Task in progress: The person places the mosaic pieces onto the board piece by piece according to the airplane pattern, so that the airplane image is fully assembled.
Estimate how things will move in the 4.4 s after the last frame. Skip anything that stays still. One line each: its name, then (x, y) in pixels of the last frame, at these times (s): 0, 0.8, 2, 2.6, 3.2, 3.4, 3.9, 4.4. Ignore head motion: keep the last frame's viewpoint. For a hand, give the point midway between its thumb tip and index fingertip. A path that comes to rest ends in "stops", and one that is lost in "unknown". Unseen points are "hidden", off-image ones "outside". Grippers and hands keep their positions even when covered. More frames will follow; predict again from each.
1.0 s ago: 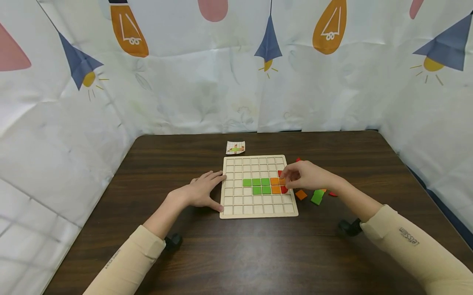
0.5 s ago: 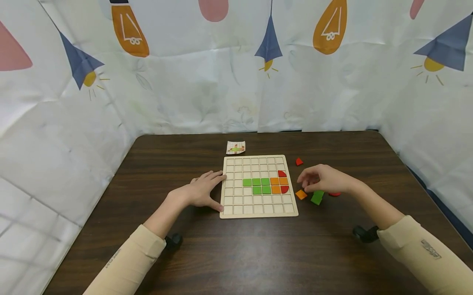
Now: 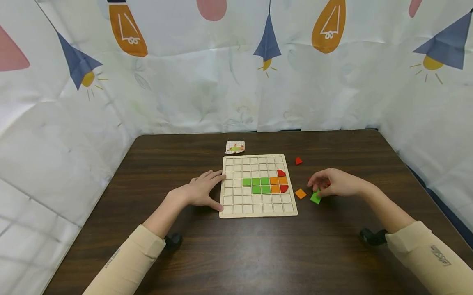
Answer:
green square tile: (317, 193) (316, 191) (309, 185) (298, 182) (287, 180) (282, 181) (273, 183) (263, 184)
right hand: (308, 193) (313, 193) (306, 187) (296, 185) (283, 184) (278, 184) (269, 185) (258, 187)

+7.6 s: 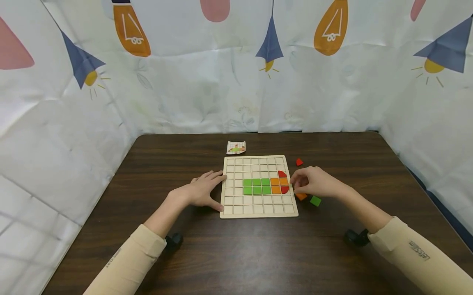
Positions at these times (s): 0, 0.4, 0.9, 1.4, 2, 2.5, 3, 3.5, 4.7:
green square tile: (316, 201) (316, 201) (316, 201) (315, 201) (312, 198) (311, 193) (299, 190) (287, 188) (256, 187)
right hand: (287, 190) (299, 196) (308, 200) (312, 203) (309, 202) (308, 197) (296, 193) (283, 190) (251, 189)

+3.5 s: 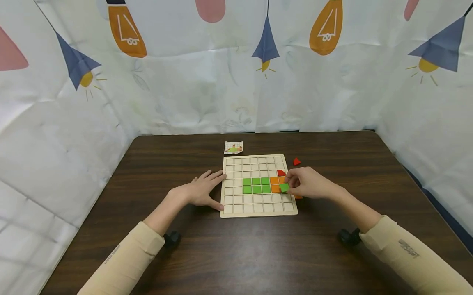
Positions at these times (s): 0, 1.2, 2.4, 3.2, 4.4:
green square tile: (285, 188) (254, 187) (239, 189) stops
right hand: (281, 190) (249, 189) (232, 192) (232, 191) (259, 191)

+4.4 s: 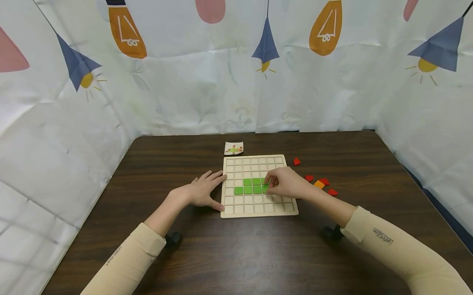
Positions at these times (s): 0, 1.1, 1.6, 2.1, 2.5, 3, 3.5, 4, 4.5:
red quarter-circle tile: (297, 161) (297, 161) (297, 161) (297, 161) (297, 161) (296, 162) (293, 163) (289, 161) (277, 164)
right hand: (259, 191) (298, 185) (303, 178) (296, 167) (293, 162) (291, 162) (290, 165) (284, 163) (273, 166)

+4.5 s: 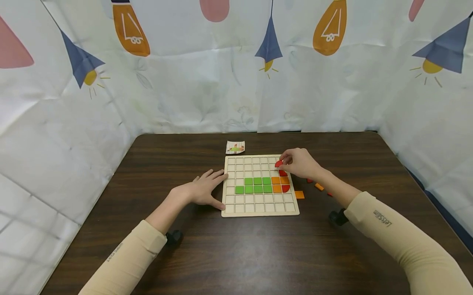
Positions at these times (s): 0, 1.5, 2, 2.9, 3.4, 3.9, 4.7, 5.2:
red quarter-circle tile: (279, 164) (248, 177) (243, 178) (239, 182) stops
right hand: (274, 166) (242, 178) (236, 181) (233, 184) (241, 184) (254, 183) (289, 175) (302, 176)

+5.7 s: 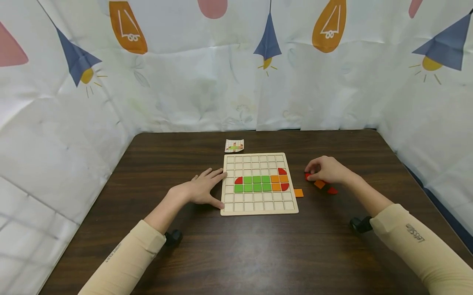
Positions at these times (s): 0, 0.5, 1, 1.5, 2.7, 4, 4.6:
red quarter-circle tile: (307, 175) (305, 174) (304, 173) (305, 176) (294, 173) (259, 179) (247, 183)
right hand: (301, 177) (300, 176) (300, 176) (299, 176) (290, 175) (254, 181) (242, 185)

